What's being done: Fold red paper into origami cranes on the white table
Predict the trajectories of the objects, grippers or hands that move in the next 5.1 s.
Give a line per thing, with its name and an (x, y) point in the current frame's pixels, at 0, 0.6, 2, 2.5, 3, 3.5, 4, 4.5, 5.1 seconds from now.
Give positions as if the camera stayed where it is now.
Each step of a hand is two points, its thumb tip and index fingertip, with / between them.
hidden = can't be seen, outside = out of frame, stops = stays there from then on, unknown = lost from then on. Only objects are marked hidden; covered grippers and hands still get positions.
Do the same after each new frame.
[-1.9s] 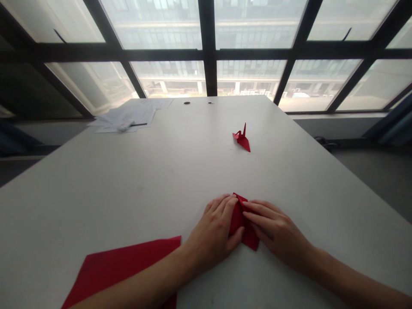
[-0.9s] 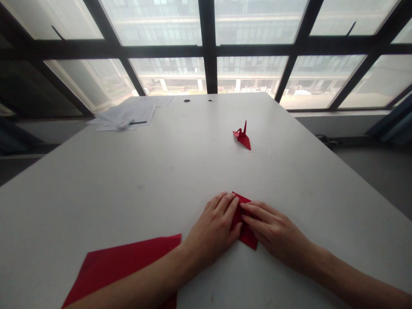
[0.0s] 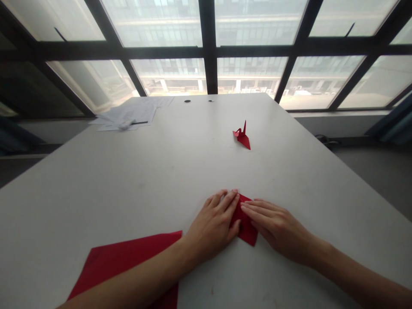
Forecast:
left hand: (237, 221)/(242, 196) (239, 220)/(245, 200) (241, 221)/(243, 202) (239, 222)/(242, 204) (240, 223)/(244, 204) (240, 223)/(251, 208) (241, 225)/(249, 209) (241, 222)/(242, 198) (244, 228)/(240, 198)
right hand: (254, 221)/(238, 212) (253, 217)/(245, 217) (252, 219)/(244, 221) (251, 219)/(244, 221) (252, 220)/(245, 222) (254, 213)/(249, 199) (259, 220)/(250, 212) (249, 250)/(248, 219) (248, 250)/(248, 218)

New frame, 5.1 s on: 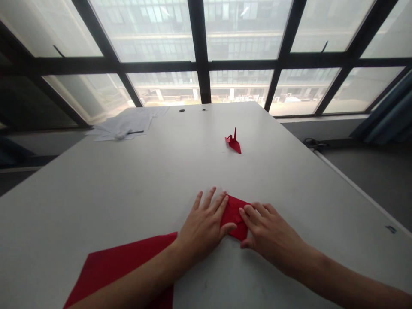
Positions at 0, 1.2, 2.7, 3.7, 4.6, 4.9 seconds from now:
partly folded red origami paper: (236, 217) (238, 212) (239, 207) (239, 207) (243, 211) (243, 212)
left hand: (236, 227)/(232, 199) (242, 247)/(244, 205) (228, 219)/(238, 212) (229, 226)/(243, 223) (230, 231)/(244, 229) (232, 232)/(248, 229)
right hand: (241, 248)/(240, 218) (240, 228)/(238, 196) (263, 213)/(238, 205) (254, 205)/(252, 209) (251, 203)/(253, 206) (247, 203)/(245, 201)

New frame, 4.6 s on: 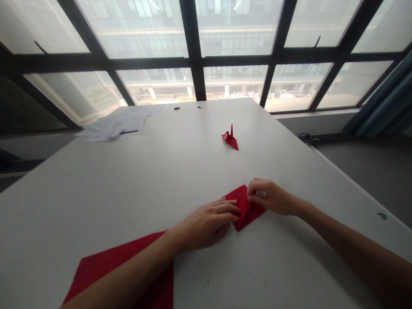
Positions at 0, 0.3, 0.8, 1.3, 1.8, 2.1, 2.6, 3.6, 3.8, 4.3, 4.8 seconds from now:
left hand: (230, 226)/(243, 224) (232, 227)/(247, 223) (231, 229)/(248, 228) (231, 229)/(248, 227) (231, 230)/(249, 227) (230, 229)/(248, 226) (231, 229)/(248, 227) (226, 231)/(246, 232) (222, 235)/(247, 239) (226, 232)/(246, 235) (229, 232)/(245, 237)
right hand: (249, 198)/(252, 201) (246, 198)/(243, 196) (244, 198)/(242, 196) (250, 203)/(247, 206) (249, 202)/(247, 204) (250, 194)/(250, 189) (256, 189)/(250, 183) (243, 204)/(236, 202) (243, 204)/(236, 201) (242, 205)/(236, 202) (243, 194)/(237, 182)

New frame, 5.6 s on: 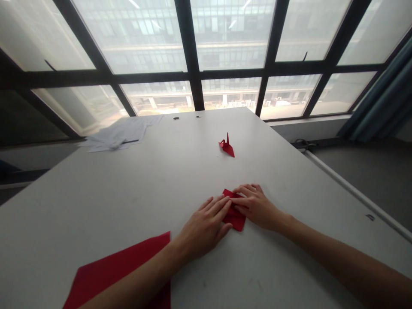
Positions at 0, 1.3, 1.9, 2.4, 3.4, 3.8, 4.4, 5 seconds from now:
left hand: (230, 225)/(234, 203) (238, 237)/(235, 202) (241, 241)/(234, 202) (242, 240)/(235, 201) (218, 207)/(223, 206) (220, 207)/(223, 206) (220, 207)/(225, 208) (225, 223)/(240, 220)
right hand: (236, 204)/(228, 202) (232, 236)/(228, 203) (241, 199)/(239, 181) (234, 220)/(228, 197) (239, 208)/(228, 194) (240, 208)/(228, 194) (236, 203)/(230, 198) (240, 197)/(237, 194)

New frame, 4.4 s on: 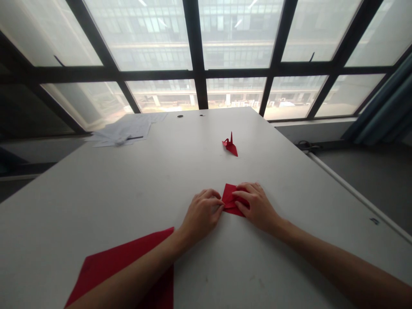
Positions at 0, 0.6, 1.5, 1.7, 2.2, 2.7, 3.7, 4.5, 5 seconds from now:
partly folded red origami paper: (235, 201) (237, 201) (237, 200) (237, 200) (233, 207) (231, 210) stops
left hand: (223, 205)/(227, 206) (227, 220)/(242, 218) (230, 222)/(242, 206) (230, 222)/(242, 207) (226, 206)/(228, 200) (224, 205)/(222, 205) stops
right hand: (238, 201)/(232, 196) (242, 196)/(239, 193) (244, 209)/(236, 196) (244, 210)/(236, 196) (243, 216)/(232, 204) (241, 221)/(230, 208) (242, 224)/(232, 210) (237, 228)/(232, 210) (236, 228)/(232, 210)

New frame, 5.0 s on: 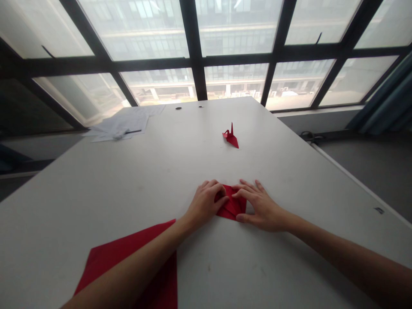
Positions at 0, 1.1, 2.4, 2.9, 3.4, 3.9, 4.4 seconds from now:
left hand: (227, 198)/(224, 198) (227, 198)/(224, 198) (243, 261)/(242, 210) (239, 235)/(233, 196) (240, 236)/(237, 200) (240, 234)/(237, 200) (227, 243)/(243, 220)
right hand: (238, 219)/(233, 202) (239, 219)/(233, 201) (237, 218)/(232, 198) (239, 217)/(231, 198) (250, 212)/(236, 219) (250, 218)/(236, 223) (250, 218)/(238, 225)

